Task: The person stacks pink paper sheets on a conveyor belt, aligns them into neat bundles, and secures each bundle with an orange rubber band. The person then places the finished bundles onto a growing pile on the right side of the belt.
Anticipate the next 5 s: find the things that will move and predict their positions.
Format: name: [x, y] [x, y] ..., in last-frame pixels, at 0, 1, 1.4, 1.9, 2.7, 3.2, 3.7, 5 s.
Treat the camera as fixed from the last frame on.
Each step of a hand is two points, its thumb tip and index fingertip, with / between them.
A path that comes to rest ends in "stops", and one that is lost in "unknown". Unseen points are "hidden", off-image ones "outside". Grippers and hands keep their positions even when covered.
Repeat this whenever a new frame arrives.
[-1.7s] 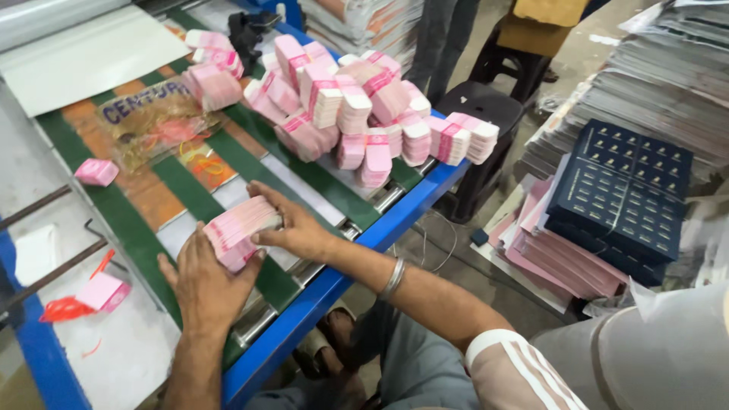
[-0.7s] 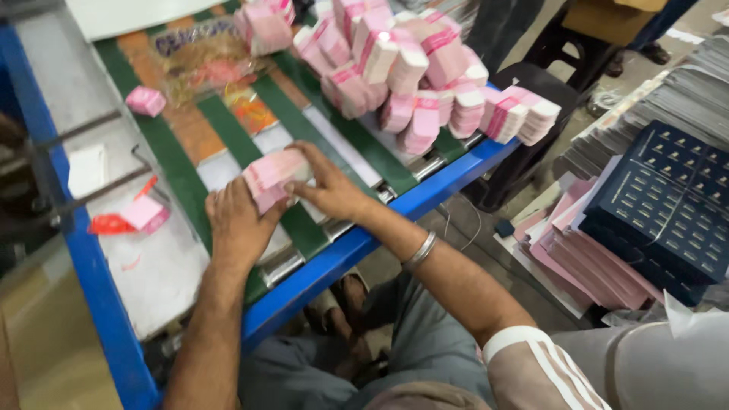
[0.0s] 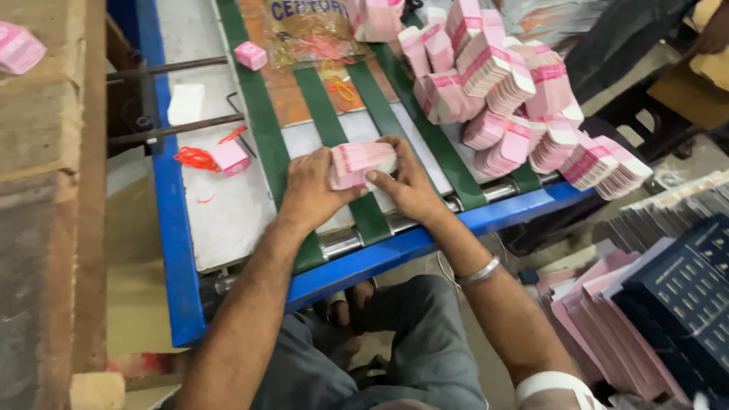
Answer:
stack of flat pink paper cartons: [362, 164] [354, 172] [356, 171] [359, 176] [346, 146] [330, 149] [334, 158] [317, 148]
left hand: [366, 192]/[339, 162] [361, 198]/[341, 161] [360, 196]/[340, 171] [365, 200]/[345, 152] [312, 126]/[326, 122] [285, 124]/[317, 129] [292, 127]/[322, 137] [263, 135]/[290, 142]
right hand: [368, 176]/[377, 144] [355, 196]/[356, 157] [357, 192]/[361, 162] [360, 197]/[373, 172] [350, 172]/[369, 168] [326, 182]/[358, 173] [325, 190]/[361, 183] [331, 190]/[363, 171]

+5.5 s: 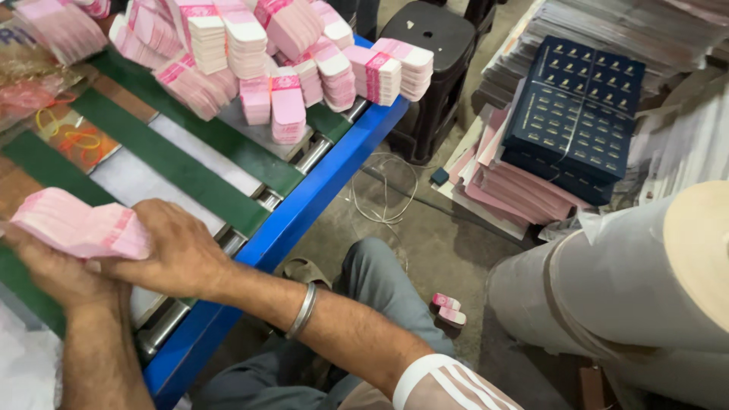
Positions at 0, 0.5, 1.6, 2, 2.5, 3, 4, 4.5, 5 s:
stack of flat pink paper cartons: [82, 225] [105, 222] [115, 243] [120, 251] [93, 269] [114, 263] [139, 221] [153, 220] [133, 228]
left hand: [2, 245]/[61, 211] [54, 242]/[94, 217] [221, 208]/[201, 192] [234, 208]/[204, 190] [215, 228]/[179, 200] [171, 282]/[121, 255] [170, 244]/[146, 227] [178, 261]/[136, 223] [159, 258]/[131, 229]
right hand: [100, 272]/[138, 227] [100, 261]/[149, 229] [104, 260]/[120, 237] [106, 277]/[97, 234] [122, 269]/[106, 254] [144, 273]/[114, 245] [149, 248]/[126, 173] [167, 233]/[163, 196] [143, 244]/[129, 190]

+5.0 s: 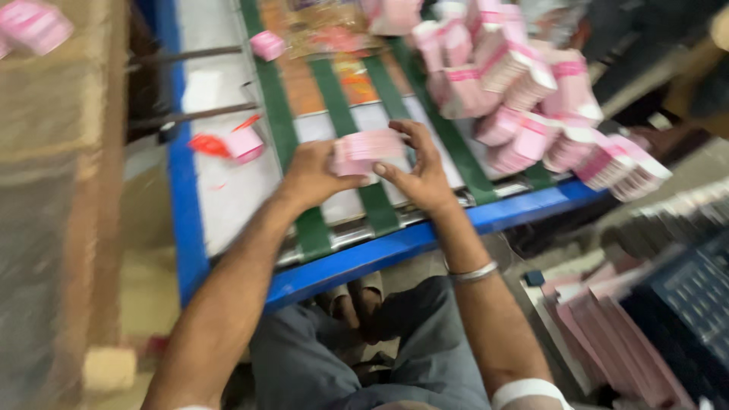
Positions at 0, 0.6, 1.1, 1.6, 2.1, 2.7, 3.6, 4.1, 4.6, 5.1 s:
single flat pink paper carton: hidden hidden [334, 41] [325, 45] [340, 31] [434, 133] [358, 187] [348, 187] [349, 186] hidden
right hand: [377, 166]/[393, 125] [562, 164]/[567, 159] [411, 102]/[417, 89] [327, 62]/[356, 29] [350, 43]/[357, 38] [460, 130]/[454, 121] [378, 171]/[391, 149] [375, 169]/[365, 120] [379, 169]/[377, 127] [374, 177]/[368, 117]

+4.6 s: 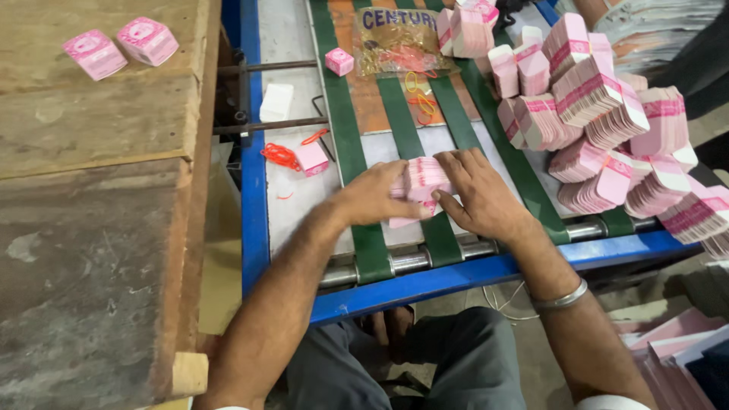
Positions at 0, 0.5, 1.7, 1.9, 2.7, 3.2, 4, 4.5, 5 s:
stack of flat pink paper cartons: [421, 181] [419, 182] [421, 180] [422, 180] [440, 179] [424, 183] [443, 184] [448, 183] [443, 175]
small pale pink folded box: [312, 158] [312, 158] [312, 158] [312, 158] [299, 157] [348, 66] [350, 75] [350, 75] hidden
left hand: [418, 214]/[413, 173] [427, 212]/[418, 173] [428, 217]/[409, 154] [427, 212]/[410, 170] [426, 206]/[417, 174] [428, 209]/[420, 177] [435, 212]/[427, 175] [436, 206]/[424, 179] [435, 211]/[425, 172]
right hand: [436, 195]/[438, 154] [430, 203]/[431, 143] [424, 201]/[429, 162] [425, 201]/[429, 163] [302, 174]/[310, 147] [354, 80]/[349, 45] [382, 66]/[393, 29] [407, 259]/[402, 226] [493, 215]/[494, 209]

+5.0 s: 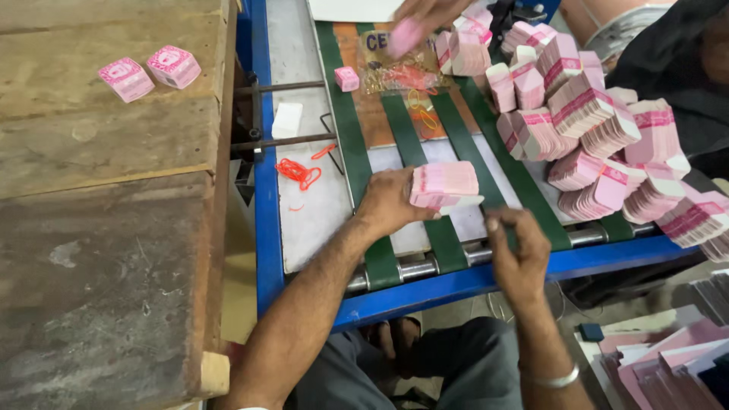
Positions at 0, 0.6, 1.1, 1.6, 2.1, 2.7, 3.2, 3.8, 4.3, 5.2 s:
stack of flat pink paper cartons: [444, 184] [458, 176] [446, 177] [464, 173] [448, 194] [448, 192] [447, 192] [453, 197] [453, 196] [446, 196]
small pink patterned folded box: [173, 67] [173, 67] [173, 67] [259, 39] [454, 118] [437, 137] [445, 138] [440, 141] [443, 142] [423, 162]
left hand: [437, 219]/[426, 182] [431, 200]/[418, 164] [434, 200]/[419, 168] [438, 204]/[422, 173] [437, 223]/[433, 184] [437, 223]/[435, 178] [435, 221]/[431, 175] [434, 222]/[432, 184] [435, 222]/[431, 182] [430, 217]/[431, 169]
right hand: [493, 222]/[495, 216] [339, 171]/[339, 155] [195, 89]/[203, 49] [264, 55]/[255, 34] [469, 121]/[461, 105] [446, 151]/[452, 124] [450, 144]/[442, 131] [451, 144]/[439, 125] [459, 148]/[454, 114] [439, 171]/[432, 155]

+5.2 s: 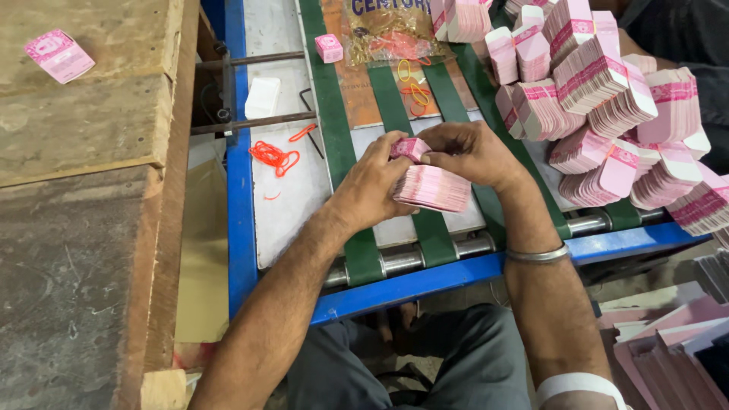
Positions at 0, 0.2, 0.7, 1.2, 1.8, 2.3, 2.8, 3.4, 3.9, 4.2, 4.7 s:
stack of flat pink paper cartons: [433, 189] [434, 192] [434, 196] [434, 193] [434, 196] [432, 198] [422, 160] [412, 148] [410, 147] stops
small pink patterned folded box: [410, 149] [413, 150] [416, 151] [418, 148] [397, 152] [389, 148] [462, 79] stops
left hand: [414, 211]/[417, 160] [413, 209]/[416, 160] [412, 209]/[416, 163] [413, 209]/[415, 164] [412, 219]/[413, 177] [413, 224]/[415, 178] [416, 195]/[402, 155] [410, 175]/[380, 144] [400, 174]/[368, 126] [402, 171]/[358, 118] [410, 173]/[384, 143]
right hand: [426, 161]/[419, 142] [427, 165]/[419, 139] [438, 157]/[419, 132] [441, 152]/[422, 126] [423, 174]/[409, 139] [403, 171]/[393, 137] [451, 118]/[435, 105] [417, 166]/[419, 122] [417, 164]/[422, 127] [413, 171]/[415, 109] [411, 165]/[417, 125]

